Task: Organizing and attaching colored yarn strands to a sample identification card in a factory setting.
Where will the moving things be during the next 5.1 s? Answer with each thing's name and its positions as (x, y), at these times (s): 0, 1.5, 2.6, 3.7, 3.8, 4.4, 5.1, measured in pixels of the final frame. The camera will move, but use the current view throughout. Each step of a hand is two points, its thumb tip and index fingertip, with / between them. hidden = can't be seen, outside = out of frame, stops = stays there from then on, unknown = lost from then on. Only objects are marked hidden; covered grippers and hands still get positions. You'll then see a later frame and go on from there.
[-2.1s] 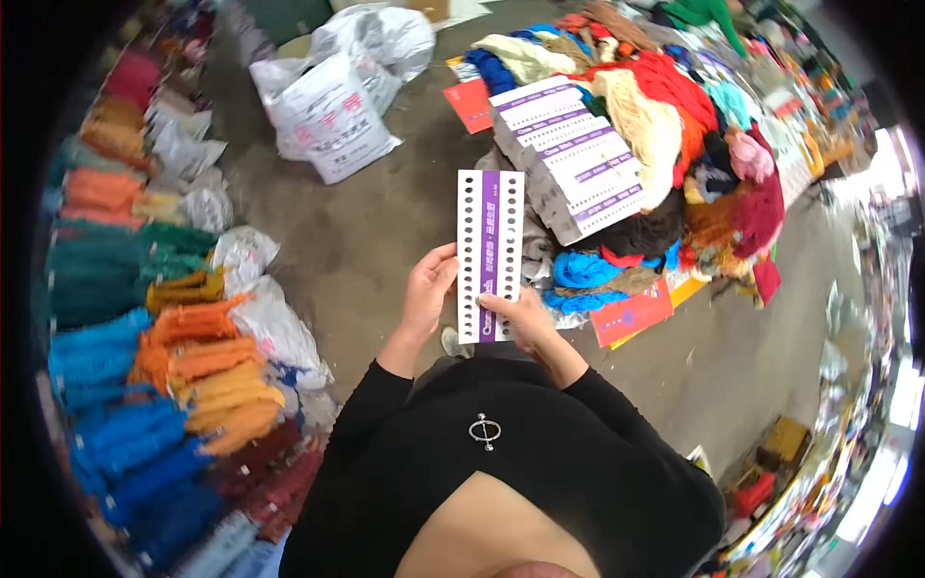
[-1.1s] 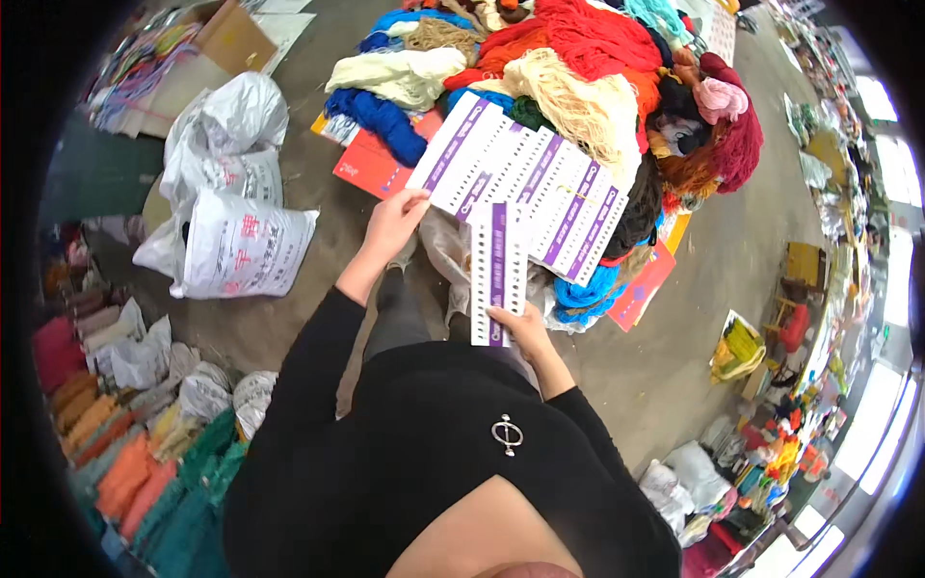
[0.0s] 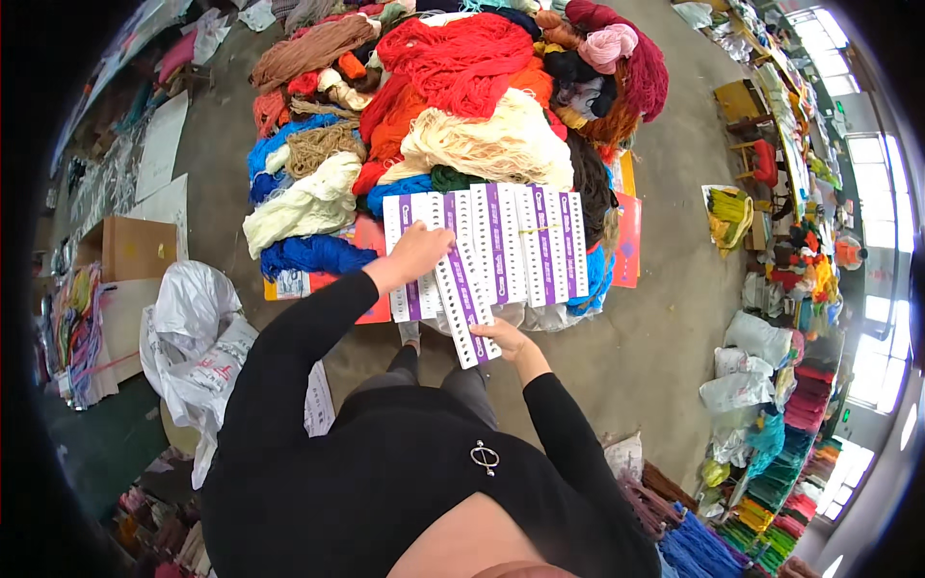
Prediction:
white and purple punched thread cards: (465, 303) (459, 258) (421, 268) (421, 268) (421, 268) hidden hidden
left hand: (448, 251)/(446, 248) (443, 237)/(448, 224) (430, 308)/(409, 298) (656, 206)/(659, 210) (647, 198)/(649, 207) (627, 79)/(630, 90) (557, 14)/(551, 15)
right hand: (470, 328)/(463, 323) (497, 333)/(490, 333) (693, 355)/(689, 355) (715, 132)/(713, 132) (695, 103)/(692, 104) (674, 69)/(675, 72) outside/(562, 2)

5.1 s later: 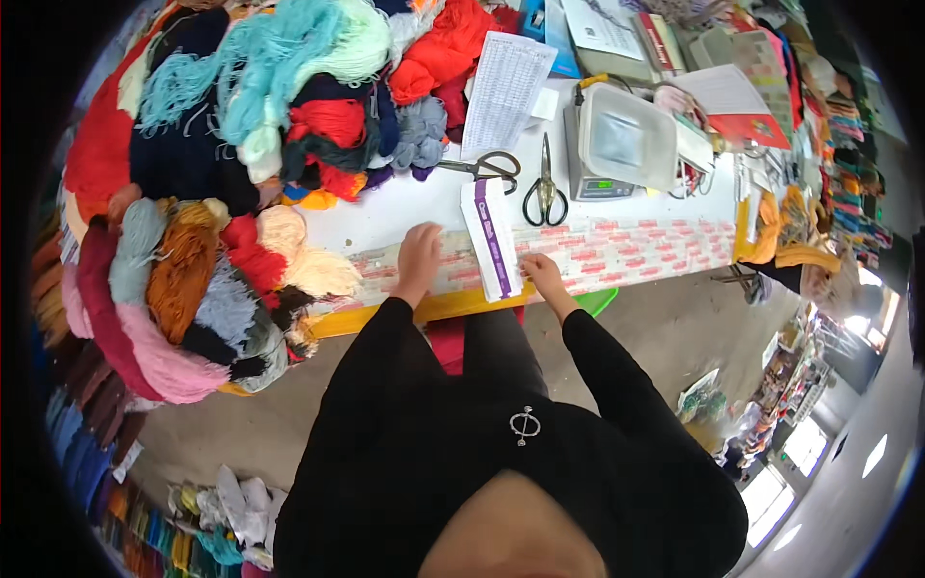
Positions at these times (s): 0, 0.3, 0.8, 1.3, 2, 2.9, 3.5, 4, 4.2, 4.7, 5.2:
stack of white and purple punched thread cards: (491, 240) (491, 240) (491, 240) (491, 240) (504, 244) (503, 276) (460, 245) (431, 268) (434, 274) (455, 276) (466, 275)
left hand: (436, 240)/(437, 229) (464, 239)/(458, 211) (464, 243)/(455, 211) (344, 334)/(320, 332) (342, 310)/(317, 310) (476, 259)/(473, 236) (435, 254)/(435, 241) (415, 271)/(417, 266) (415, 273)/(415, 267) (416, 271)/(423, 269) (413, 267)/(423, 268)
right hand: (523, 261)/(521, 258) (531, 249)/(532, 251) (539, 247)/(539, 246) (539, 233)/(539, 229) (520, 220)/(521, 208) (502, 256)/(507, 240) (465, 261)/(470, 235) (518, 203)/(538, 189) (436, 282)/(433, 257) (442, 285)/(438, 258) (443, 278)/(443, 249)

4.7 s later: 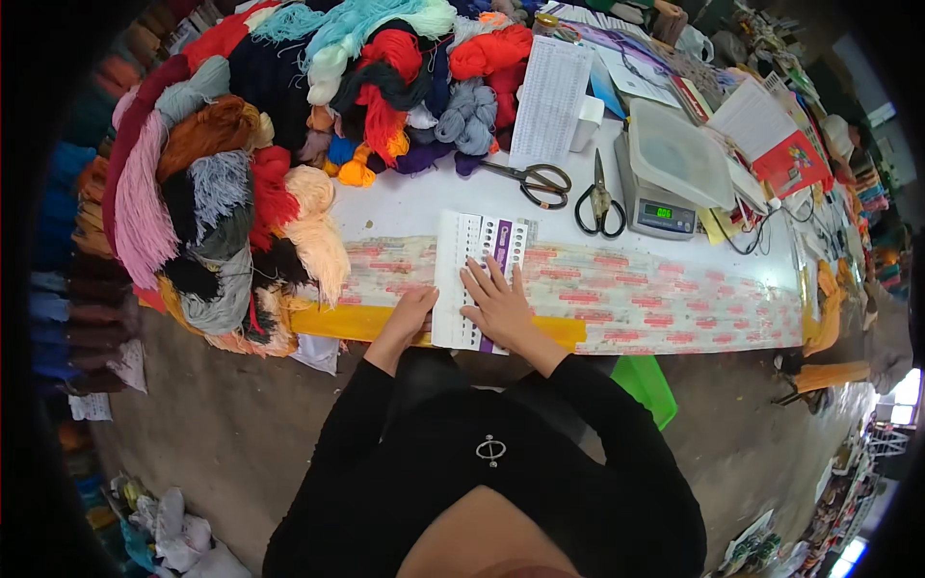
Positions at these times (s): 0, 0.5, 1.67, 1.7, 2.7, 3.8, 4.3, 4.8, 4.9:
stack of white and purple punched thread cards: (480, 282) (495, 281) (521, 280) (523, 281) (529, 282) stops
left hand: (436, 286)/(446, 293) (434, 282)/(445, 291) (434, 281)/(446, 291) (434, 281)/(447, 291) (435, 282)/(446, 290) (436, 289)/(442, 297) (439, 315)/(442, 292) (445, 320)/(447, 292) (449, 321)/(449, 291)
right hand: (462, 305)/(464, 267) (467, 297)/(473, 258) (469, 300)/(477, 261) (467, 299)/(475, 260) (460, 306)/(467, 268) (470, 312)/(474, 276) stops

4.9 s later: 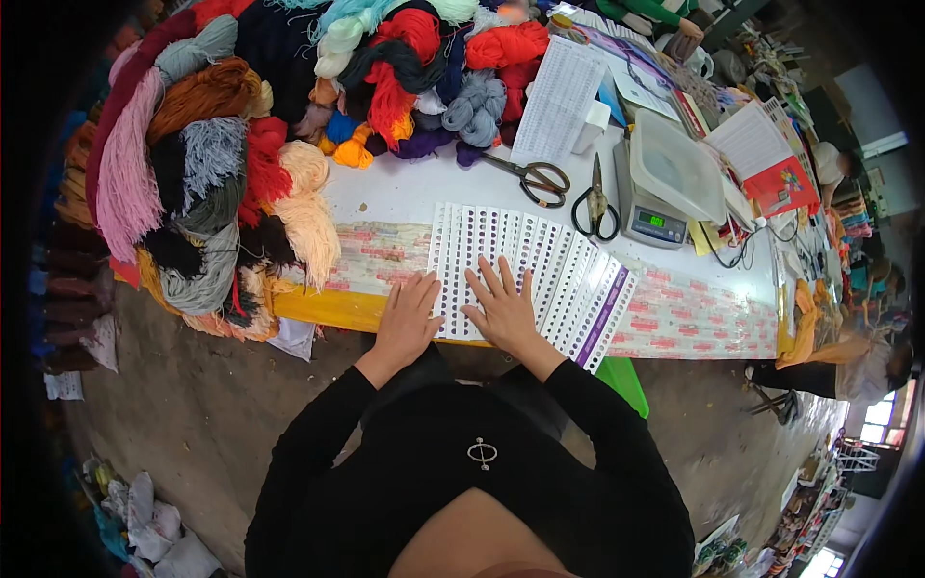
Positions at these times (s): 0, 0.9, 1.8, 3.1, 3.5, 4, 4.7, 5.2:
stack of white and purple punched thread cards: (526, 282) (483, 269) (454, 279) (454, 279) (444, 268) (460, 271) (457, 266) (469, 250)
bunch of pink, maroon, brown and gray yarn skeins: (197, 152) (197, 152) (188, 158) (188, 161) (154, 185) stops
left hand: (438, 317)/(440, 286) (395, 310)/(399, 280) (135, 106)/(116, 83) (140, 88)/(140, 53) (188, 131)/(189, 86) (431, 319)/(440, 297) (478, 340)/(488, 309) (472, 333)/(475, 306)

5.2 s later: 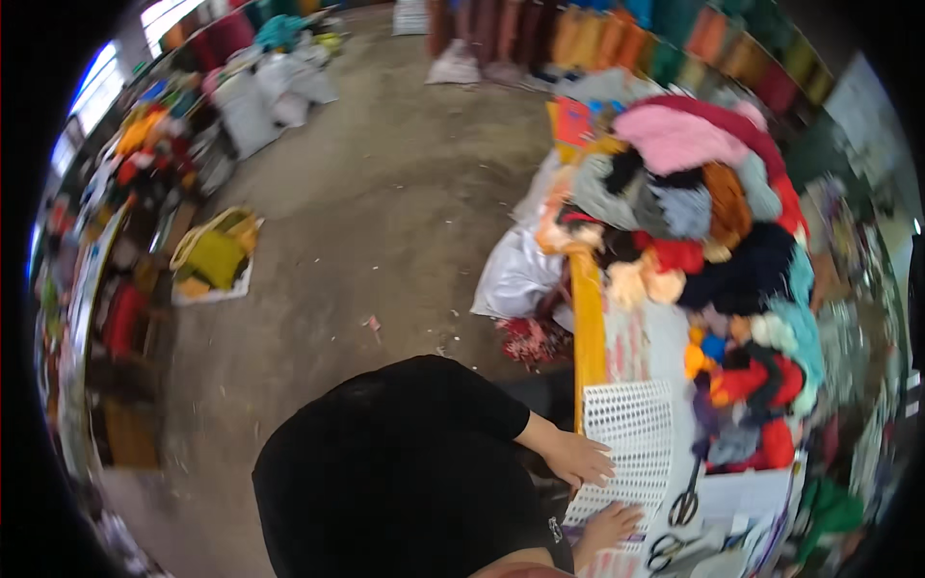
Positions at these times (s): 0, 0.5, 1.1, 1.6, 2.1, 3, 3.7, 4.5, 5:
stack of white and purple punched thread cards: (624, 465) (616, 452) (614, 463) (610, 451) stops
left hand: (577, 487)/(602, 486) (609, 376)/(621, 366) (602, 398)/(624, 399) (593, 388)/(619, 394) (594, 385)/(625, 380) (594, 385)/(620, 388) (592, 395)/(623, 390) (594, 405)/(622, 401) (595, 403)/(621, 405)
right hand: (619, 504)/(640, 506) (596, 472)/(627, 462) (604, 433)/(634, 425) (604, 417)/(629, 408) (598, 405)/(627, 396) (599, 405)/(629, 398) (597, 404)/(627, 396) (596, 406)/(635, 408) (599, 410)/(638, 413)

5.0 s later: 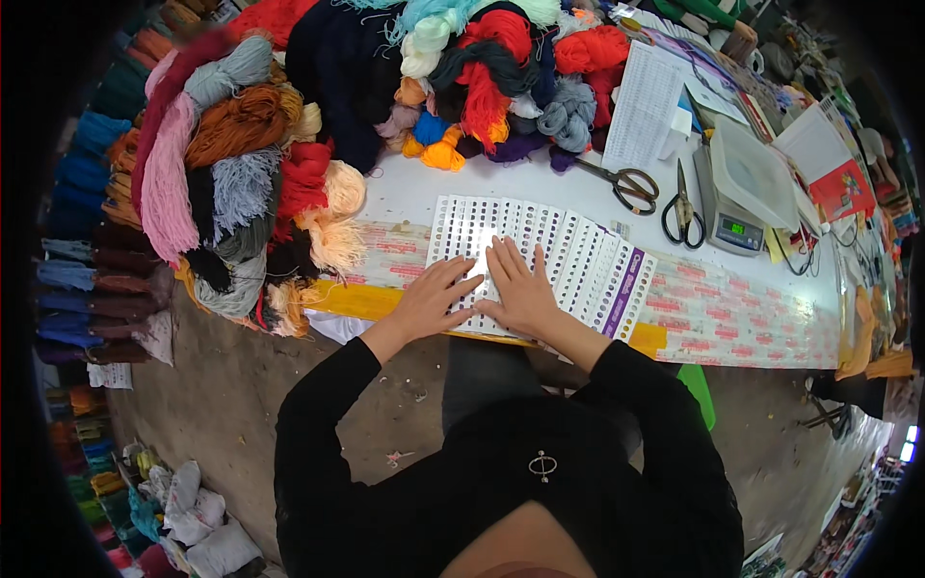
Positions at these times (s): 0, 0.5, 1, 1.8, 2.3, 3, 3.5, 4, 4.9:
left hand: (471, 309)/(479, 276) (478, 307)/(485, 276) (483, 306)/(492, 277) (486, 305)/(503, 278) (484, 300)/(500, 276) (499, 302)/(507, 274) (506, 300)/(513, 272) (508, 304)/(516, 273) (514, 303)/(521, 274)

